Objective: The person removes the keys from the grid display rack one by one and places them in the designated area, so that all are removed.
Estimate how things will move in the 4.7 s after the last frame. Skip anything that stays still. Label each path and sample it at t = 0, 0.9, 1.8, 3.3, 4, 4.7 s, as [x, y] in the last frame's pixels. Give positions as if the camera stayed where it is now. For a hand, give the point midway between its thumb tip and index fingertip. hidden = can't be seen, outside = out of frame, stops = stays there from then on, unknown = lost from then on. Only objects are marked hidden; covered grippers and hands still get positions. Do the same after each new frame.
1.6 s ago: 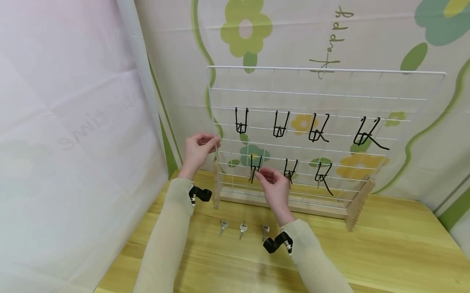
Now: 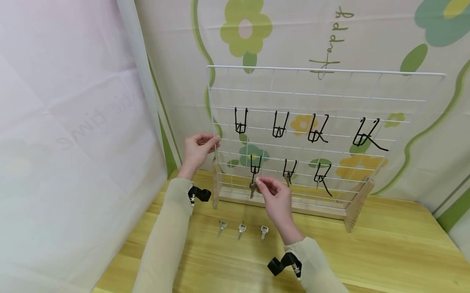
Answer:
silver key on small ring: [253, 189] [287, 214] [305, 237] stops
right hand: [257, 181] [290, 205] [309, 229] [309, 233] [309, 207] [293, 180]

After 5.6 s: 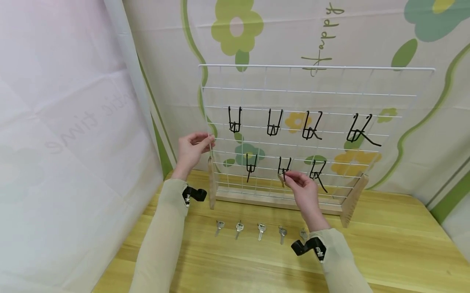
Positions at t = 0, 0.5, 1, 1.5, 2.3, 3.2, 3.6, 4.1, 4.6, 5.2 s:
silver key on small ring: [281, 178] [281, 181] [282, 186] [283, 190] [307, 217] [323, 238] stops
right hand: [285, 176] [286, 176] [288, 181] [288, 184] [312, 210] [326, 228] [324, 231] [325, 232] [326, 232] [330, 193]

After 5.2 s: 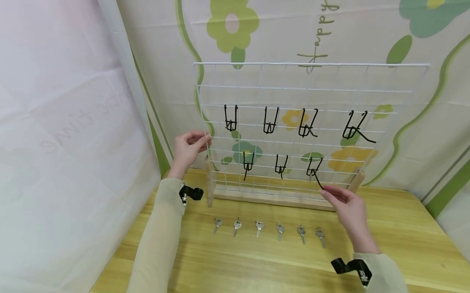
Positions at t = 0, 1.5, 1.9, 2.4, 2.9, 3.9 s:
silver key on small ring: [311, 177] [311, 178] [313, 183] [316, 193] [320, 198] [345, 228]
right hand: [326, 190] [317, 176] [320, 181] [323, 189] [331, 191] [350, 220]

